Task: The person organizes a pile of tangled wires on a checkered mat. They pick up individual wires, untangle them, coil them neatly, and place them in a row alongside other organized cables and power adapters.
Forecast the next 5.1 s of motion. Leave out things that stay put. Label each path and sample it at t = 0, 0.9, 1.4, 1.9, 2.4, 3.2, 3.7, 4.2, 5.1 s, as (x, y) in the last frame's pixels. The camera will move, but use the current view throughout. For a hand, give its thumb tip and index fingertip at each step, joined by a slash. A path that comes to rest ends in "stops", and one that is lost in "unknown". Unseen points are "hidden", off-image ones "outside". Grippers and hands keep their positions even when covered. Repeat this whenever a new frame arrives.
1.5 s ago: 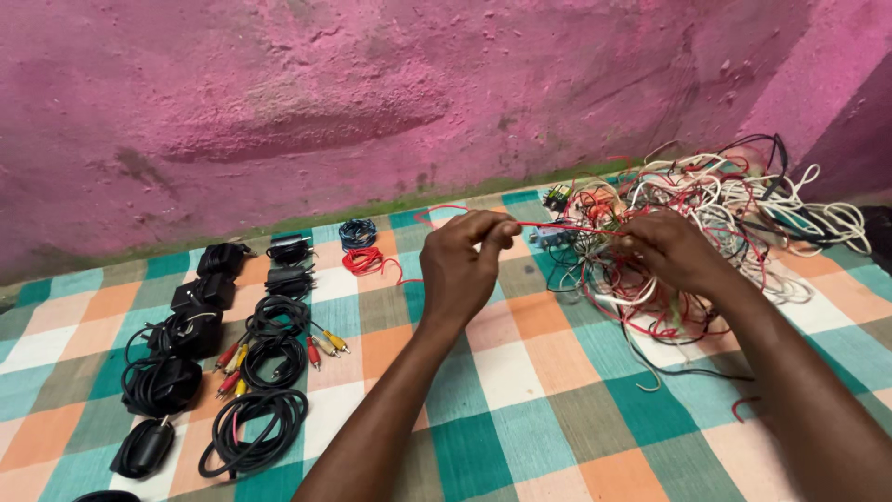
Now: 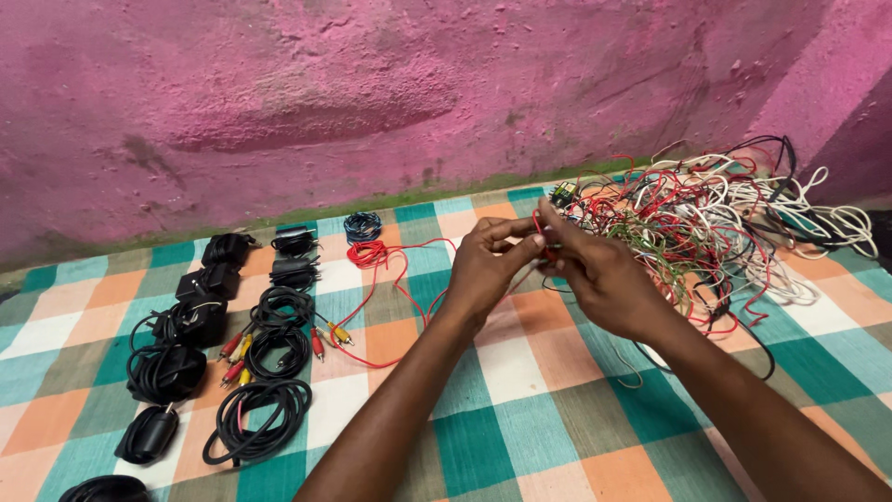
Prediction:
thin red wire: (418, 251) (459, 259) (564, 276) (531, 227) (553, 266) (504, 218) (554, 267) (559, 274) (559, 265)
left hand: (541, 237)/(540, 222) (562, 267)/(568, 284) (565, 289)/(568, 308) (530, 243)/(549, 223) (546, 274)/(562, 275) (511, 210)/(524, 189) (548, 275)/(565, 283) (555, 282)/(568, 297) (553, 274)/(575, 276)
right hand: (562, 262)/(541, 201) (607, 218)/(618, 214) (595, 212)/(605, 208) (525, 287)/(516, 295) (572, 239)/(583, 235) (524, 327)/(518, 303) (575, 249)/(581, 242) (597, 244)/(562, 221) (574, 233)/(586, 232)

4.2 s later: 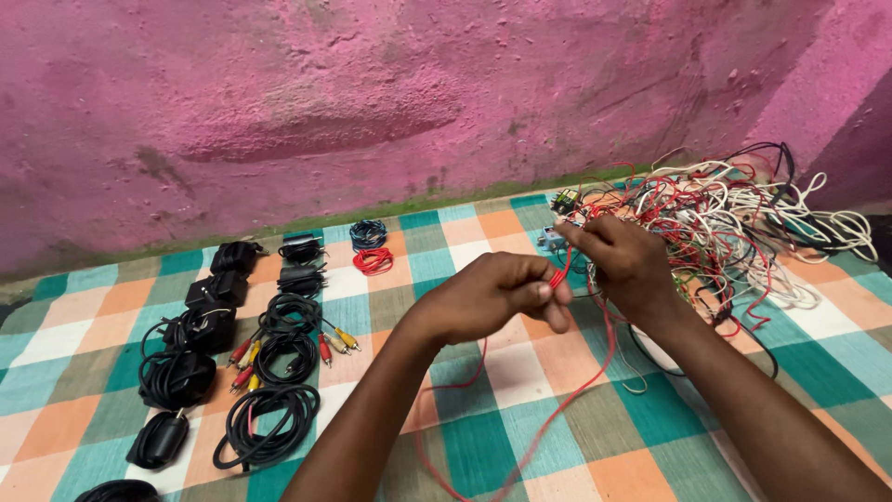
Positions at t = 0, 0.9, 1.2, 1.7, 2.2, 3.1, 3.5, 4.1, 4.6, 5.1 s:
thin red wire: (559, 278) (558, 269) (548, 260) (526, 242) (563, 274) (551, 300) (496, 231) (557, 278) (516, 246) (544, 273)
left hand: (554, 285)/(567, 299) (552, 277)/(574, 279) (546, 258)/(576, 254) (526, 252)/(539, 243) (559, 270)/(589, 272) (552, 288)/(577, 299) (495, 227)/(512, 215) (553, 272)/(581, 272) (515, 249)/(532, 236) (530, 274)/(549, 290)
right hand: (596, 248)/(561, 225) (572, 237)/(584, 236) (548, 261)/(544, 272) (549, 282)/(543, 267) (557, 253)/(554, 256) (575, 237)/(578, 239) (516, 325)/(508, 316) (561, 250)/(554, 256) (533, 308)/(528, 302) (554, 258)/(538, 244)

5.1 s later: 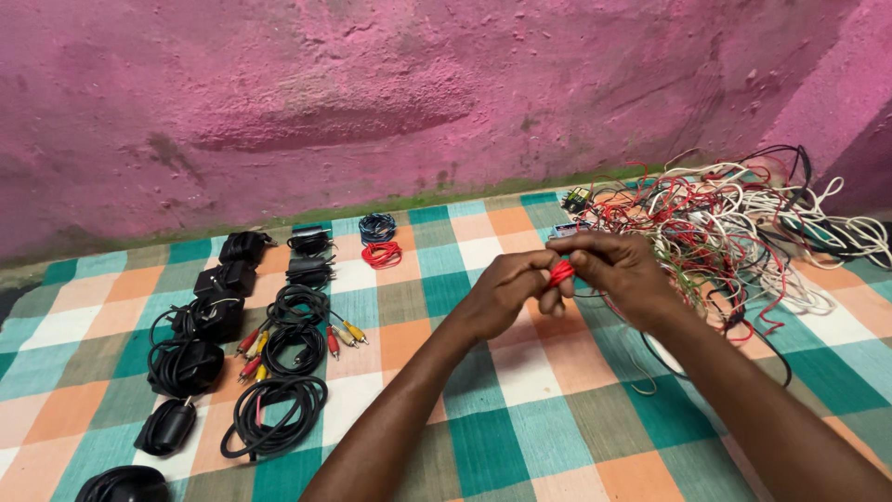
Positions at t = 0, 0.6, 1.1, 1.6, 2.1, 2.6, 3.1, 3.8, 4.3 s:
thin red wire: (560, 273) (553, 254) (560, 259) (548, 260) (528, 272) (551, 282) (548, 289) (541, 278) (545, 298)
left hand: (546, 274)/(565, 291) (541, 245)/(550, 272) (549, 255)/(552, 275) (557, 276)/(543, 242) (515, 269)/(533, 246) (540, 269)/(558, 250) (547, 269)/(552, 258) (534, 257)/(533, 248) (547, 284)/(542, 280)
right hand: (571, 258)/(555, 244) (560, 264)/(546, 259) (558, 263)/(556, 253) (564, 260)/(564, 248) (558, 268)/(550, 256) (548, 274)/(539, 267) (542, 282)/(531, 272) (535, 285)/(540, 253) (554, 256)/(552, 263)

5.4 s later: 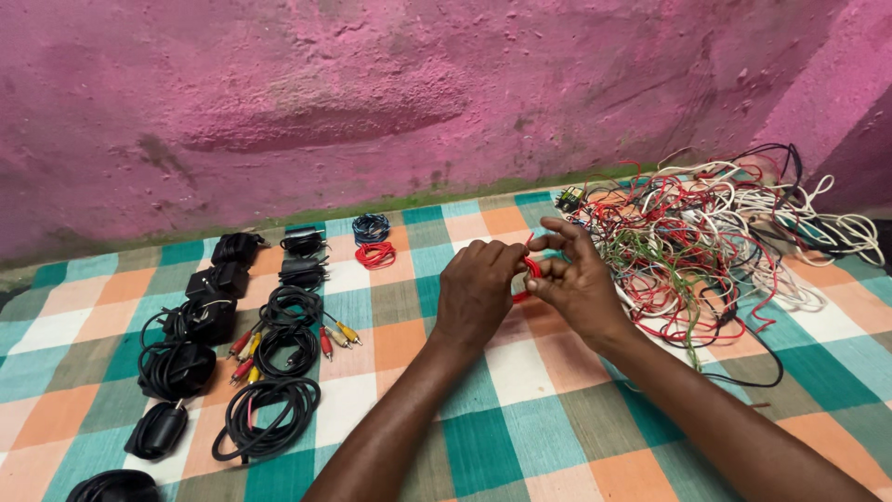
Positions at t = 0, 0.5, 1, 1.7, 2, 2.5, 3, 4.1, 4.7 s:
thin red wire: (528, 276) (527, 262) (532, 266) (544, 287) (549, 287) (526, 276) (532, 285) (530, 285) (525, 299)
left hand: (522, 264)/(521, 253) (518, 251)/(514, 250) (529, 254)/(529, 251) (546, 284)/(544, 264) (541, 280)/(552, 245) (514, 268)/(517, 254) (536, 302)/(534, 280) (537, 283)/(528, 272) (523, 267)/(502, 255)
right hand: (533, 282)/(545, 231) (530, 284)/(527, 259) (529, 278)/(526, 260) (558, 251)/(550, 261) (555, 250)/(549, 261) (531, 280)/(539, 246) (545, 275)/(543, 263) (536, 284)/(540, 275) (533, 284)/(543, 269)

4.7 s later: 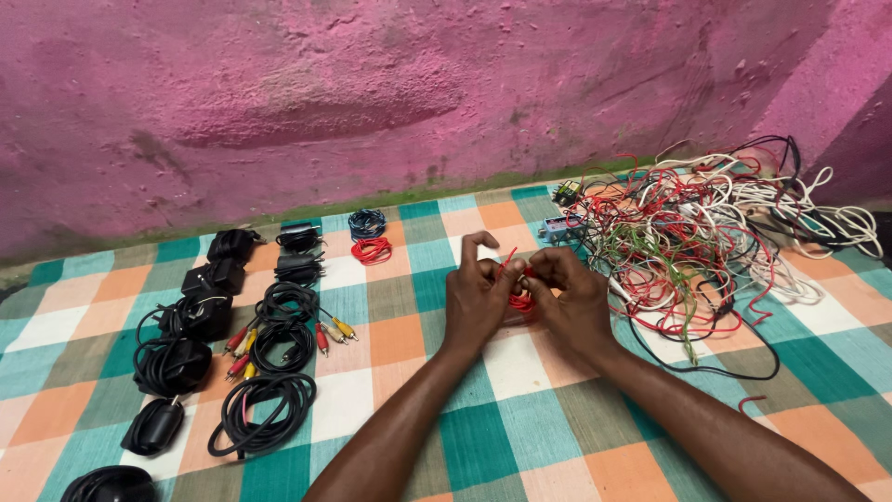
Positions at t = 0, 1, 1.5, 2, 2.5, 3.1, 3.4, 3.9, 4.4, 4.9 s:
thin red wire: (520, 294) (524, 279) (510, 276) (430, 263) (356, 240) (356, 240) (372, 245) stops
thin black wire: hidden hidden hidden hidden hidden hidden hidden (563, 268) (566, 226) (433, 191)
left hand: (518, 262)/(497, 251) (511, 266)/(517, 284) (523, 270)/(511, 278) (423, 256)/(416, 247) (346, 232)/(341, 224) (334, 239)/(339, 233) (350, 232)/(348, 216) (529, 259)/(530, 229) (557, 231)/(560, 223) (388, 181)/(396, 176)
right hand: (528, 279)/(539, 264) (537, 274)/(532, 254) (527, 275)/(516, 258) (439, 257)/(438, 245) (368, 224)/(373, 223) (373, 221)/(380, 223) (382, 218)/(387, 212) (576, 216)/(571, 203) (589, 215)/(585, 194) (604, 217)/(604, 205)

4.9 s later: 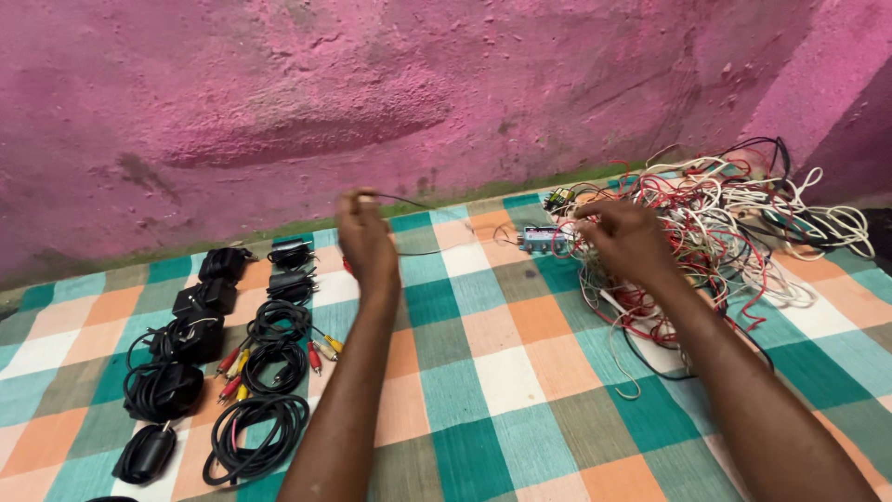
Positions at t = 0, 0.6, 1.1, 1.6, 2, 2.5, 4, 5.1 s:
thin black wire: (411, 205) (461, 190) (428, 187) (520, 205) (546, 316) (490, 318) (499, 306) (484, 317)
left hand: (367, 196)/(375, 192) (398, 182)/(405, 173) (336, 153)/(345, 147) (471, 256)/(489, 216) (522, 245)/(521, 210) (399, 198)/(405, 215) (514, 247)/(525, 195) (467, 249)/(457, 260)
right hand: (586, 225)/(585, 213) (633, 176)/(636, 158) (538, 243)/(526, 247) (573, 201)/(571, 198) (539, 232)/(543, 224) (601, 197)/(600, 202) (602, 206)/(605, 202) (587, 221)/(583, 192)

